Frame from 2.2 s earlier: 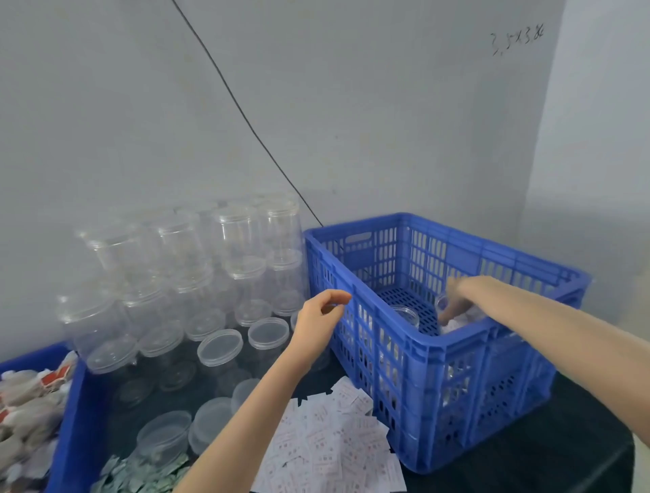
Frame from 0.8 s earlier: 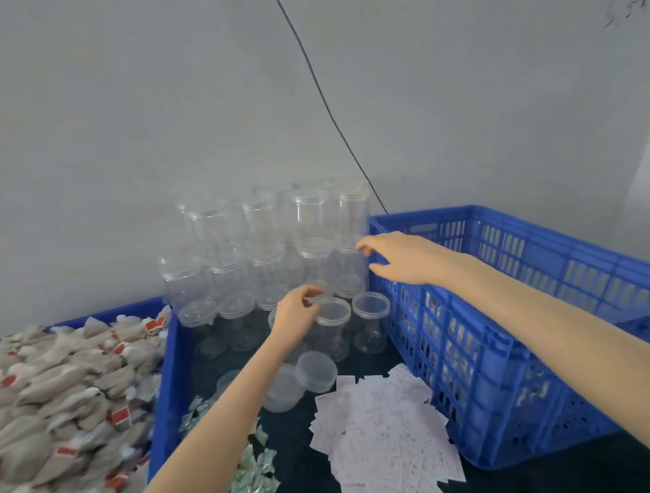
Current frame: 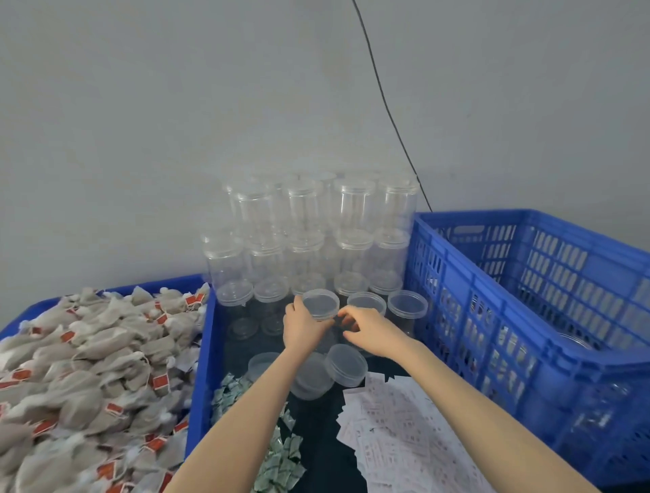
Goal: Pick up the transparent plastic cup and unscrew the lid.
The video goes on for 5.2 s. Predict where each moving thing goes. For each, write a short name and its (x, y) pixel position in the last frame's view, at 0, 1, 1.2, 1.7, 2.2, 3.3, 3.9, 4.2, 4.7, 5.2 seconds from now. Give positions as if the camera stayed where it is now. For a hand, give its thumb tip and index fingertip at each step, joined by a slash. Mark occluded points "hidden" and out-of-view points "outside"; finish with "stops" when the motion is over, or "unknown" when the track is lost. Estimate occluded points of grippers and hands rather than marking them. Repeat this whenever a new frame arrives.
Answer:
clear plastic jar: (322, 329) (315, 348) (315, 335) (311, 383) (328, 371) (321, 377) (338, 375) (334, 374) (340, 376) (370, 365)
translucent round lid: (320, 303) (312, 311) (314, 309) (312, 333) (332, 330) (306, 375) (323, 382) (312, 381) (310, 375) (316, 354)
left hand: (335, 319)/(302, 298) (330, 315)/(318, 293) (337, 307)/(296, 292) (321, 335)/(319, 301) (306, 319)/(295, 288) (336, 352)/(313, 313) (341, 407)/(342, 324) (340, 356)/(314, 349) (340, 354)/(315, 345) (329, 362)/(309, 332)
right hand: (344, 334)/(336, 314) (299, 356)/(297, 320) (307, 325)/(315, 316) (312, 371)/(292, 339) (328, 361)/(316, 336) (318, 403)/(329, 341) (324, 399)/(339, 342) (326, 408)/(334, 348) (331, 415)/(350, 355) (344, 383)/(388, 334)

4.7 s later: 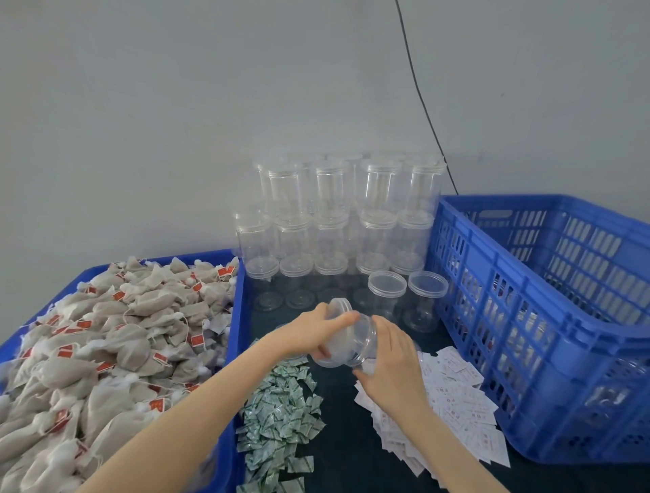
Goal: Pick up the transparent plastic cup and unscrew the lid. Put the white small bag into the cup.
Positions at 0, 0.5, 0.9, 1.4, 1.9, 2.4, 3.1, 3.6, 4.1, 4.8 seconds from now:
clear plastic jar: (361, 343) (390, 335) (392, 340) (372, 345) (310, 323) (264, 344) (246, 344) (250, 340) (253, 344) (252, 346)
translucent round lid: (337, 327) (341, 317) (336, 313) (337, 329) (285, 329) stops
white tea bag with red tag: hidden hidden hidden hidden hidden (158, 309) (244, 315) (250, 355) (251, 358) hidden
white tea bag with red tag: hidden hidden hidden hidden hidden hidden hidden (206, 338) (212, 316) (247, 347)
left hand: (362, 320)/(338, 314) (350, 333)/(331, 305) (345, 326)/(324, 310) (340, 335)/(335, 318) (266, 289)/(269, 277) (169, 314)/(174, 308) (236, 304)/(239, 295) (204, 362)/(212, 351) (203, 303)/(203, 306) (225, 297)/(232, 294)
right hand: (351, 378)/(370, 325) (365, 349)/(409, 307) (371, 359)/(407, 316) (353, 362)/(379, 316) (288, 339)/(318, 292) (242, 364)/(272, 311) (223, 367)/(249, 311) (226, 367)/(258, 309) stops

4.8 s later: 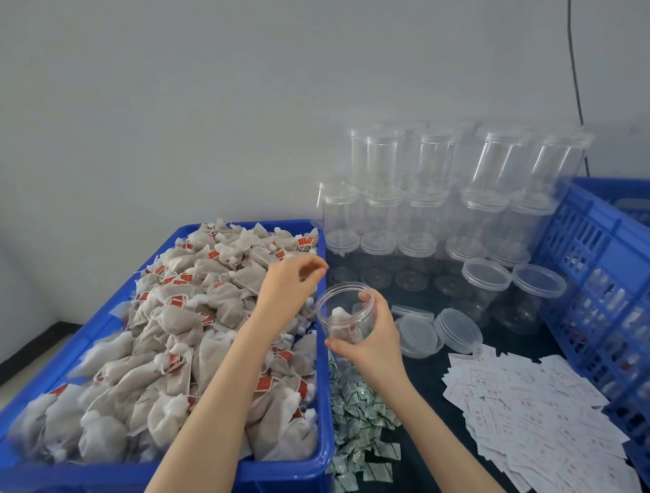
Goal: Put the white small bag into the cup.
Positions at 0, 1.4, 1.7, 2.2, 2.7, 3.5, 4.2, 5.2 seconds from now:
white tea bag with red tag: hidden (311, 254) (343, 275) (347, 296) (348, 319) hidden hidden hidden
white tea bag with red tag: hidden hidden hidden hidden (247, 268) (327, 259) (347, 323) hidden
left hand: (322, 268)/(329, 266) (306, 249)/(302, 248) (336, 266)/(338, 258) (343, 276)/(348, 272) (259, 288)/(254, 264) (317, 245)/(311, 234) (329, 260)/(338, 247) (291, 314)/(294, 295)

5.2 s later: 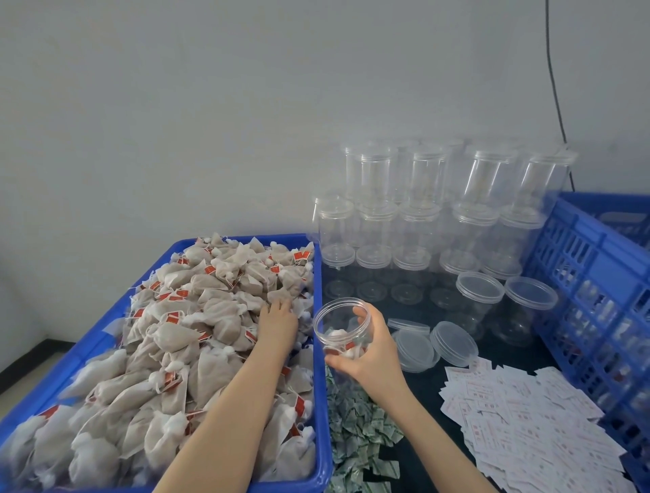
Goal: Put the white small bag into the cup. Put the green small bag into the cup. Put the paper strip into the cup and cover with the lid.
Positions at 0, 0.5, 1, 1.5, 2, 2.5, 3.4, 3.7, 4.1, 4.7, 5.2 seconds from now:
clear plastic jar: (343, 334) (345, 334) (346, 336) (376, 340) (427, 351) (432, 376) (457, 382) (490, 363) (513, 358) (527, 352) (538, 349)
white tea bag with red tag: (279, 299) (296, 279) (348, 315) (381, 337) (432, 342) (439, 367) (469, 369) (504, 361) (527, 356) (543, 351) (554, 348)
small green sachet: hidden hidden hidden hidden (369, 379) (391, 375) (440, 368) (480, 353) (505, 347) (518, 343) (533, 337)
white printed paper slip: hidden hidden hidden hidden hidden hidden hidden hidden hidden (478, 390) (484, 359)
left hand: (287, 329)/(290, 310) (298, 272)/(300, 263) (342, 286)/(345, 285) (358, 301)/(366, 297) (358, 381)/(359, 373) (369, 340)/(371, 338) (452, 352)/(455, 358) (441, 333)/(447, 337) (477, 397)/(466, 385) (457, 392)/(453, 392) (420, 381)/(447, 378)
right hand: (322, 359)/(353, 303) (321, 359)/(354, 303) (321, 358)/(351, 304) (348, 361)/(379, 311) (400, 362)/(437, 314) (406, 392)/(439, 340) (428, 396)/(458, 340) (462, 376)/(501, 330) (483, 369)/(525, 322) (498, 361)/(541, 317) (510, 353)/(553, 312)

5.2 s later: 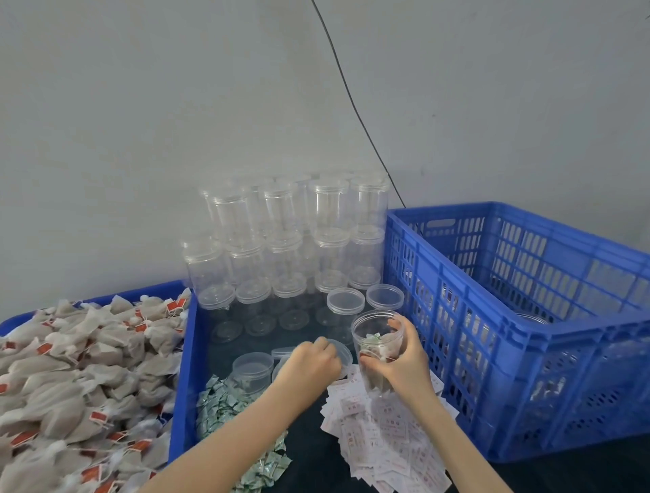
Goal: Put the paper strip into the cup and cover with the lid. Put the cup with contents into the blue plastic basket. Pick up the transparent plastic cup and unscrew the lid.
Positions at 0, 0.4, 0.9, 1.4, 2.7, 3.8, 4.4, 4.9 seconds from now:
clear plastic jar: (378, 349) (365, 354) (359, 355) (343, 346) (439, 238) (577, 323) hidden hidden
white tea bag with red tag: (388, 345) (376, 351) hidden hidden hidden hidden hidden hidden
small green sachet: (373, 340) (359, 349) hidden hidden hidden hidden hidden hidden
white printed paper slip: (340, 370) (348, 359) (359, 345) (339, 334) hidden hidden hidden hidden
left hand: (289, 409)/(309, 399) (296, 356)/(314, 343) (338, 326)/(356, 309) (361, 348)/(338, 301) (414, 258)/(417, 234) (382, 299)/(392, 300) (363, 305)/(374, 305) (334, 296)/(346, 297)
right hand: (357, 359)/(385, 314) (345, 369)/(372, 320) (337, 371)/(361, 321) (335, 342)/(342, 313) (429, 203)/(442, 188) (569, 329)/(581, 317) unknown

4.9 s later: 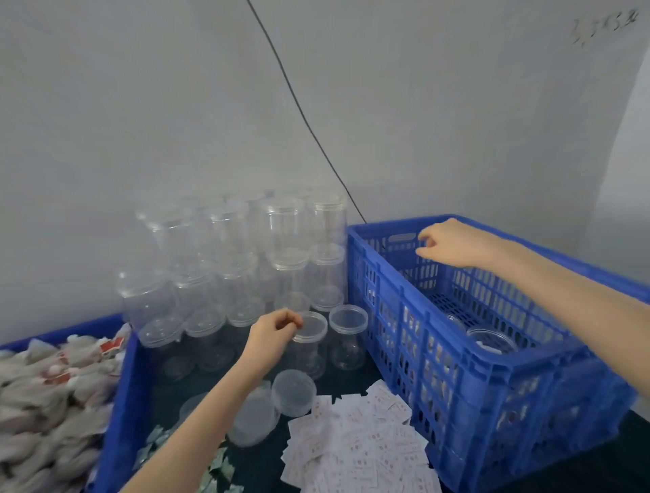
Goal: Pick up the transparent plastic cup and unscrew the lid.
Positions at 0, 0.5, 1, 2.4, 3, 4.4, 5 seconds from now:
clear plastic jar: (308, 354) (302, 355) (297, 365) (242, 380) (241, 389) (240, 386) (282, 378)
translucent round lid: (308, 326) (303, 327) (298, 339) (237, 357) (234, 367) (231, 367) (239, 376)
left hand: (290, 327)/(302, 328) (246, 373)/(258, 378) (233, 390)/(246, 394) (258, 367)/(221, 334) (252, 371)/(221, 324) (249, 361)/(214, 332) (258, 377)/(226, 356)
right hand: (418, 247)/(422, 242) (305, 347)/(312, 325) (284, 359)/(298, 330) (216, 398)/(250, 337) (209, 415)/(241, 355) (222, 407)/(249, 343) (259, 399)/(291, 340)

